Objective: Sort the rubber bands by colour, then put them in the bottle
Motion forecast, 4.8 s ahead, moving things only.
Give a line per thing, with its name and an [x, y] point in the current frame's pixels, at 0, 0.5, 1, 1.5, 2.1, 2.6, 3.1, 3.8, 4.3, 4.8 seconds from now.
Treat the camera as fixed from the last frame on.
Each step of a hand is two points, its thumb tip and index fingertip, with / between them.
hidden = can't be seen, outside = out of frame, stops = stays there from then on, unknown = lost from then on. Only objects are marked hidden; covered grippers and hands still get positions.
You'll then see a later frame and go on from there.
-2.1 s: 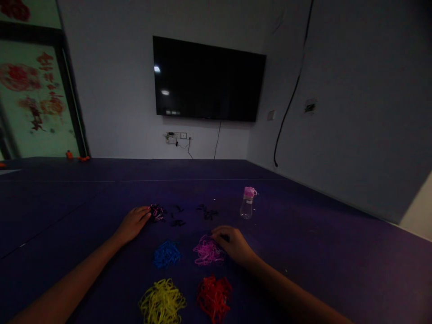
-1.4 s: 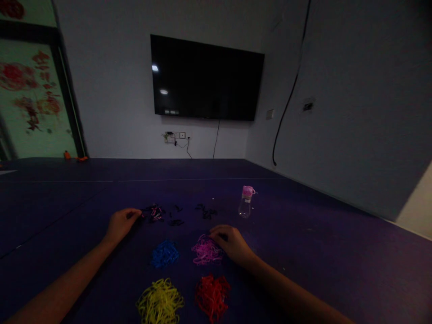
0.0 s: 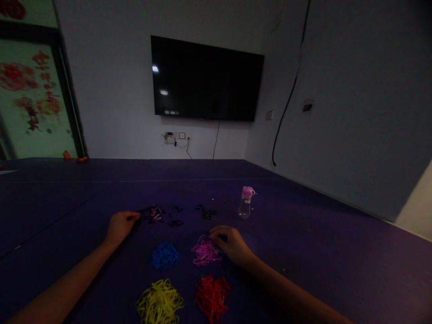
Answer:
pink rubber band: [140, 215] [140, 216] [139, 214] [143, 209] [207, 245] hidden hidden hidden hidden hidden
left hand: [139, 215]/[141, 217] [139, 218]/[143, 219] [137, 215]/[141, 216] [143, 209]/[145, 211] [202, 248]/[211, 252] [191, 227]/[197, 224] [149, 217]/[151, 217] [146, 220]/[153, 216] [145, 222]/[155, 208] [149, 221]/[157, 211]
right hand: [211, 235]/[208, 241] [211, 236]/[207, 241] [211, 235]/[207, 241] [211, 236]/[207, 242] [211, 234]/[207, 240] [206, 238]/[202, 234] [212, 270]/[200, 240] [207, 238]/[201, 231] [204, 252]/[196, 238] [205, 245]/[197, 238]

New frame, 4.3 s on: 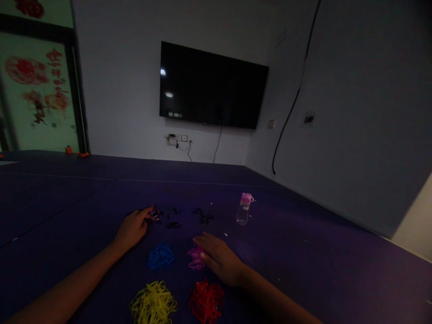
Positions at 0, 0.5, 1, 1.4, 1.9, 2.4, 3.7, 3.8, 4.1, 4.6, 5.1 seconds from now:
small bunch of pink rubber bands: hidden hidden hidden hidden [156, 216] [156, 216] [154, 215] [154, 215] [156, 213] [154, 213] [145, 213]
left hand: [143, 222]/[154, 209] [147, 221]/[155, 212] [148, 221]/[154, 214] [147, 219]/[153, 218] [153, 223]/[157, 225] [151, 223]/[154, 225] [152, 222]/[158, 223] [152, 222]/[158, 223] [152, 220]/[160, 219] [152, 221]/[158, 219] [142, 214]/[144, 215]
right hand: [200, 257]/[193, 242] [202, 249]/[194, 242] [201, 253]/[193, 244] [201, 253]/[194, 244] [201, 253]/[194, 245] [201, 253]/[193, 245] [201, 253]/[193, 246] [201, 254]/[193, 245] [202, 250]/[194, 242] [204, 244]/[196, 239] [203, 246]/[196, 240]

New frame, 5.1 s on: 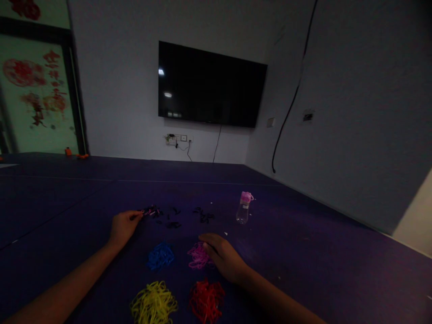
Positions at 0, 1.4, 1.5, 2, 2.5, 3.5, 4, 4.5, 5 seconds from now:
small bunch of pink rubber bands: [144, 213] [141, 213] [141, 213] [143, 211] [206, 252] hidden hidden hidden hidden
left hand: [142, 214]/[143, 215] [140, 213]/[143, 213] [140, 212]/[143, 212] [144, 211]/[146, 211] [204, 250]/[211, 257] [149, 218]/[154, 216] stops

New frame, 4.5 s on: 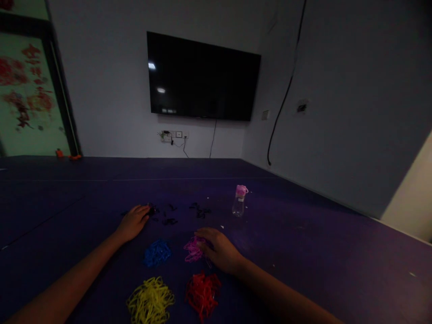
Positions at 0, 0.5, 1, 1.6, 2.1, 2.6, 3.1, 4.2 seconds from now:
pink rubber band: hidden hidden [142, 209] [143, 210] [187, 235] [192, 241] hidden hidden
left hand: [147, 215]/[152, 210] [147, 216]/[150, 212] [142, 210]/[146, 210] [144, 210]/[145, 210] [186, 236]/[188, 237] [188, 245]/[194, 241] [150, 209]/[152, 208] [144, 214]/[146, 215]
right hand: [198, 245]/[192, 236] [198, 244]/[192, 236] [198, 245]/[192, 236] [197, 245]/[191, 236] [205, 259]/[195, 229] [202, 261]/[194, 231] [196, 258]/[190, 235] [197, 252]/[189, 239]

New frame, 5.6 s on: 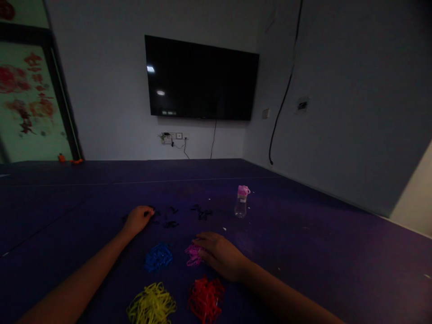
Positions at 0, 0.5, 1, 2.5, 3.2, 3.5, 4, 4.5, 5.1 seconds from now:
pink rubber band: hidden hidden hidden [145, 206] [149, 204] [198, 229] [197, 231] hidden hidden
left hand: [153, 213]/[155, 216] [150, 210]/[152, 213] [148, 213]/[150, 218] [147, 206]/[146, 211] [151, 203]/[151, 208] [198, 230]/[196, 235] [198, 236]/[204, 228] [147, 209]/[150, 204] [146, 211]/[150, 210]

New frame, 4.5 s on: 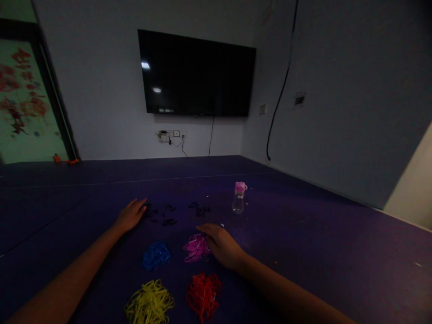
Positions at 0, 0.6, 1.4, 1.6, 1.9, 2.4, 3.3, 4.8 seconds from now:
pink rubber band: hidden hidden hidden hidden [146, 207] [146, 207] [196, 239] hidden
left hand: [145, 208]/[147, 202] [144, 209]/[148, 208] [147, 210]/[151, 209] [147, 210]/[150, 209] [143, 205]/[144, 209] [147, 209]/[149, 209] [196, 243]/[199, 242] [153, 208]/[159, 204]

